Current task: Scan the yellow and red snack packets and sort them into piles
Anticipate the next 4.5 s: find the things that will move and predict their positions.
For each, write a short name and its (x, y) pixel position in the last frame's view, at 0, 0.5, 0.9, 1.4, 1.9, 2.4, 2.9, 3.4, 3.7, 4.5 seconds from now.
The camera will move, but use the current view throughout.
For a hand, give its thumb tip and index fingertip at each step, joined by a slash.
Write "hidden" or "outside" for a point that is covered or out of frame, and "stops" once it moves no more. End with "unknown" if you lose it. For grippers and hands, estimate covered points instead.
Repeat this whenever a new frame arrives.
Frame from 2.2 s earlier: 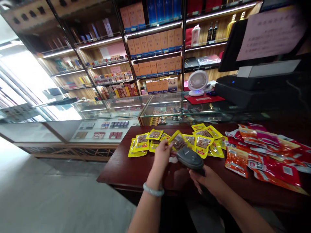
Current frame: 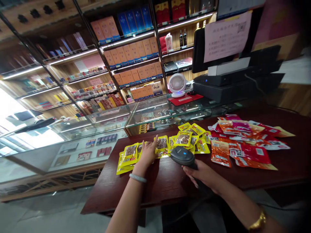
black barcode scanner: (184, 158) (188, 153) (187, 153) (187, 159) (185, 159) (188, 155) (187, 159) (185, 159) (187, 155) (191, 155)
yellow snack packet: (162, 144) (160, 146) (173, 144) (191, 140) (191, 140) (191, 140) hidden hidden hidden hidden
yellow snack packet: hidden hidden hidden (146, 153) (155, 151) (171, 137) (185, 137) stops
yellow snack packet: (130, 154) (130, 154) (130, 154) (130, 154) (130, 154) (130, 154) (130, 154) (135, 149) (153, 148) (204, 134)
right hand: (183, 167)/(186, 170) (186, 163)/(188, 165) (186, 163)/(188, 165) (186, 169)/(188, 170) (183, 169)/(187, 170) (186, 164)/(188, 167) (185, 168)/(187, 171) (183, 170)/(186, 172) (184, 166)/(189, 168) (189, 166)/(191, 168)

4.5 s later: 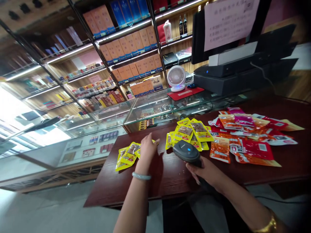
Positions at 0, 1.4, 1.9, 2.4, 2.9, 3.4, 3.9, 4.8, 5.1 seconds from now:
black barcode scanner: (188, 153) (184, 153) (174, 157) (190, 147) (182, 147) (148, 163) (181, 149) (217, 143) (239, 148)
yellow snack packet: (131, 153) (131, 153) (141, 151) (170, 137) (196, 131) (196, 131) (196, 131) hidden hidden
yellow snack packet: (121, 159) (121, 159) (121, 159) (121, 159) (121, 159) (127, 159) (158, 146) (197, 128) (194, 132)
left hand: (158, 140)/(154, 135) (149, 143)/(146, 139) (143, 151)/(136, 149) (169, 139)/(163, 135) (164, 136)/(161, 130) (131, 160)/(121, 153) (161, 148)/(156, 144) (189, 128)/(180, 122) (177, 130)/(174, 132)
right hand: (184, 165)/(187, 166) (181, 164)/(185, 166) (171, 168)/(177, 168) (186, 157)/(189, 160) (178, 155)/(183, 159) (143, 173)/(150, 174) (178, 158)/(181, 161) (214, 151)/(217, 159) (236, 157)/(232, 161)

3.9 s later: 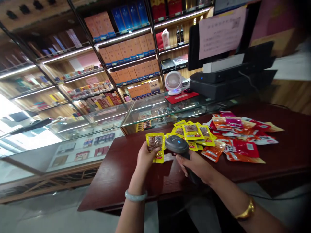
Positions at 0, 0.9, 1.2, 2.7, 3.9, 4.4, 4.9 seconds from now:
black barcode scanner: (178, 147) (210, 142) (229, 146) (189, 155) hidden (191, 157) (187, 157)
yellow snack packet: (155, 146) (192, 129) (190, 133) stops
yellow snack packet: hidden hidden hidden (146, 149) (141, 158) stops
yellow snack packet: hidden hidden hidden hidden hidden (168, 143) (160, 144)
left hand: (158, 148)/(153, 144) (185, 128)/(176, 123) (174, 131)/(170, 133) (140, 147)/(136, 147) (138, 149)/(134, 152) (171, 145)/(169, 153) (157, 151)/(151, 157)
right hand: (175, 155)/(177, 159) (207, 148)/(210, 156) (226, 153)/(223, 158) (188, 164)/(188, 166) unknown

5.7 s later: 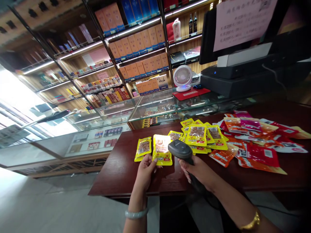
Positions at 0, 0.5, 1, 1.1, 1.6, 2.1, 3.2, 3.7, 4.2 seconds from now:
black barcode scanner: (181, 151) (182, 156) (189, 155) (192, 154) (192, 152) (202, 153) (201, 150) (208, 151) (203, 151)
yellow snack packet: (162, 150) (143, 142) stops
yellow snack packet: (175, 137) (175, 137) (175, 137) (173, 140) (170, 143) (159, 133) stops
yellow snack packet: hidden hidden hidden hidden hidden hidden (170, 140) (145, 131) (145, 131)
yellow snack packet: hidden hidden hidden hidden hidden hidden hidden (186, 146) (176, 143)
left hand: (158, 159)/(152, 164) (143, 148)/(136, 147) (173, 144)/(166, 141) (172, 146)/(166, 142) (167, 148)/(159, 145) (177, 135)/(171, 136) (162, 143)/(161, 144) (180, 144)/(177, 145) (171, 146)/(167, 147)
right hand: (179, 160)/(181, 164) (180, 165)/(183, 169) (188, 165)/(189, 168) (190, 163)/(191, 166) (190, 162)/(192, 164) (201, 163)/(202, 167) (199, 159)/(199, 163) (207, 159)/(205, 162) (202, 161)/(202, 166)

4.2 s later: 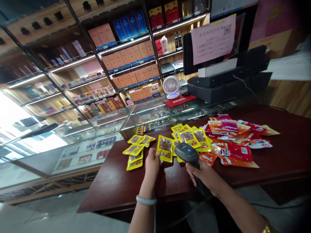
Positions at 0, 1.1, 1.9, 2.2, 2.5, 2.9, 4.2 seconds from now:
black barcode scanner: (187, 154) (197, 151) (185, 155) (184, 157) (193, 156) (203, 153) (198, 153)
yellow snack packet: (188, 138) (188, 138) (188, 138) (188, 138) (188, 138) (188, 138) (179, 147)
yellow snack packet: (165, 148) (144, 139) stops
yellow snack packet: hidden (178, 151) (166, 151) (157, 147) (149, 144) (156, 152) (156, 152)
yellow snack packet: hidden hidden hidden hidden (176, 147) (178, 146) (149, 153)
left hand: (161, 152)/(157, 154) (179, 154)/(174, 159) (162, 157)/(159, 162) (152, 153)/(150, 157) (161, 147)/(158, 147) (186, 152)/(180, 153) (177, 148)/(170, 150)
right hand: (185, 163)/(187, 168) (194, 160)/(197, 166) (184, 164)/(185, 168) (183, 166)/(184, 170) (192, 164)/(192, 168) (202, 161)/(202, 167) (196, 162)/(196, 167)

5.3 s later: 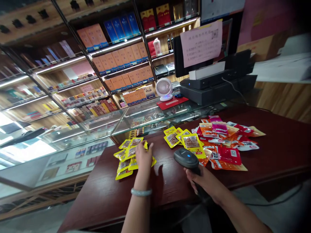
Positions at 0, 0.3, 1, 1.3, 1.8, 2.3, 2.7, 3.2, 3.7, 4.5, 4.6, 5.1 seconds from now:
black barcode scanner: (187, 160) (190, 157) (176, 159) (177, 163) (196, 161) (203, 159) (199, 161) (190, 159) (195, 156) (191, 153) (190, 153) (192, 151)
yellow snack packet: (173, 139) (173, 139) (160, 148) (144, 144) (144, 143) (144, 143) (144, 143) (144, 143) hidden hidden hidden hidden
yellow snack packet: (192, 144) (192, 144) (192, 144) (192, 144) (192, 144) (187, 150) (180, 152) (168, 153) (141, 142) (141, 142) (141, 142) hidden
yellow snack packet: hidden hidden hidden hidden hidden hidden hidden (182, 144) (182, 144) (176, 147) (173, 148) (143, 142)
left hand: (151, 144)/(146, 142) (167, 136)/(167, 139) (157, 145)/(157, 147) (135, 146)/(138, 148) (172, 146)/(168, 143) (181, 152)/(175, 145) (173, 150)/(173, 152) (161, 151)/(161, 153) (165, 142)/(161, 141) (173, 149)/(168, 146) (169, 147)/(163, 145) (161, 136)/(156, 135)
right hand: (185, 170)/(187, 174) (188, 166)/(189, 170) (173, 169)/(176, 170) (174, 175)/(176, 173) (194, 171)/(196, 176) (201, 169)/(203, 175) (196, 171)/(199, 175) (188, 170)/(190, 172) (192, 165)/(194, 169) (189, 162)/(194, 168) (188, 162)/(193, 167) (190, 159)/(191, 162)

